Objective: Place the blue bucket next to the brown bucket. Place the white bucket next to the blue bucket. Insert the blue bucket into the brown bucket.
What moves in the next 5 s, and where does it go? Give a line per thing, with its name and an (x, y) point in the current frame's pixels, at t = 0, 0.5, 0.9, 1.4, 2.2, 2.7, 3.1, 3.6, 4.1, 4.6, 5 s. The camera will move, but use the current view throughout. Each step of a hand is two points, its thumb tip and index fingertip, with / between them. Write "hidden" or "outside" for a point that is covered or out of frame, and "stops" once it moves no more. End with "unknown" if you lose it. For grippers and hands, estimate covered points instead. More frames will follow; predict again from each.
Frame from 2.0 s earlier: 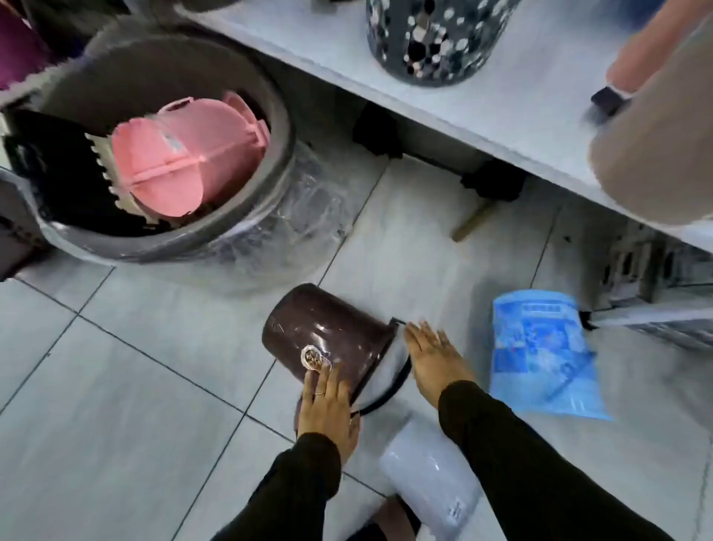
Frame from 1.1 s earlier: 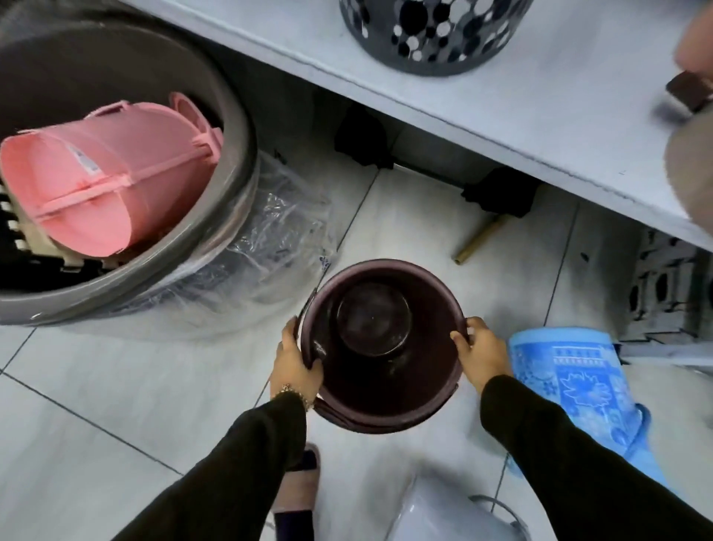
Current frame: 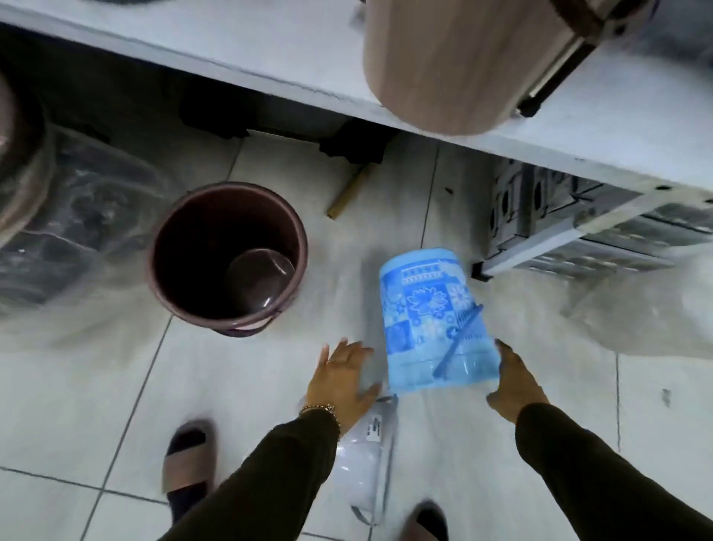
blue patterned bucket: (435, 321) (443, 324) (451, 284) (454, 287) (454, 287) (454, 287) (454, 287) (460, 300) (348, 308) (167, 232) (190, 239)
small white bucket: (359, 457) (359, 457) (359, 457) (341, 453) (334, 416) (314, 438) stops
left hand: (378, 380)/(372, 345) (402, 364)/(384, 351) (415, 315)/(392, 304) (402, 487)/(353, 439) (303, 527)/(282, 503) (319, 495)/(320, 488) (312, 478)/(306, 485) (379, 377)/(372, 380) (266, 443)/(251, 404) (105, 328)/(102, 298) (165, 304)/(151, 299)
right hand: (490, 398)/(498, 344) (525, 326)/(523, 324) (526, 308)/(534, 292) (455, 442)/(436, 399) (384, 457)/(393, 434) (403, 449)/(399, 426) (490, 346)/(490, 346) (499, 369)/(494, 349) (463, 365)/(525, 300) (228, 270)/(272, 227) (242, 263)/(254, 241)

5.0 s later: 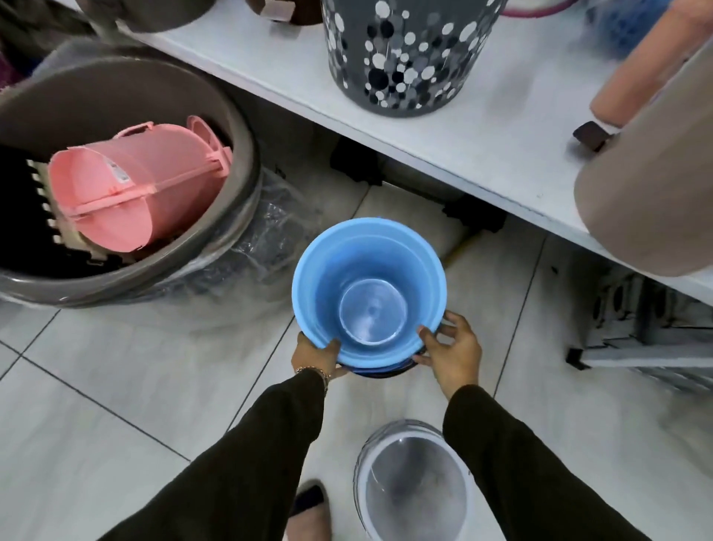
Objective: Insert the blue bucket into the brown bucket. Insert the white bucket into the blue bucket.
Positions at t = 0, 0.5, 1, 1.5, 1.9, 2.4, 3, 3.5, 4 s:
brown plastic bucket: (377, 373) (377, 373) (377, 373) (377, 373) (377, 373) (377, 373) (377, 373) (378, 326) (357, 356)
blue patterned bucket: (370, 293) (370, 298) (378, 312) (373, 317) (373, 317) (373, 317) (373, 317) (378, 315) (363, 337)
small white bucket: (413, 486) (413, 486) (413, 486) (413, 486) (441, 511) (494, 385) (380, 313) (376, 317) (364, 337)
left hand: (340, 343)/(322, 333) (339, 353)/(336, 340) (345, 363)/(334, 351) (367, 506)/(345, 500) outside/(395, 532) (412, 465)/(393, 433) (346, 338)/(313, 338) (350, 334)/(306, 343) (321, 370)/(298, 363)
right hand: (417, 328)/(435, 313) (413, 327)/(394, 344) (419, 379)/(436, 367) (451, 525)/(475, 495) outside/(501, 527) (598, 439)/(613, 410) (422, 339)/(444, 318) (416, 344)/(426, 355) (404, 382)/(424, 382)

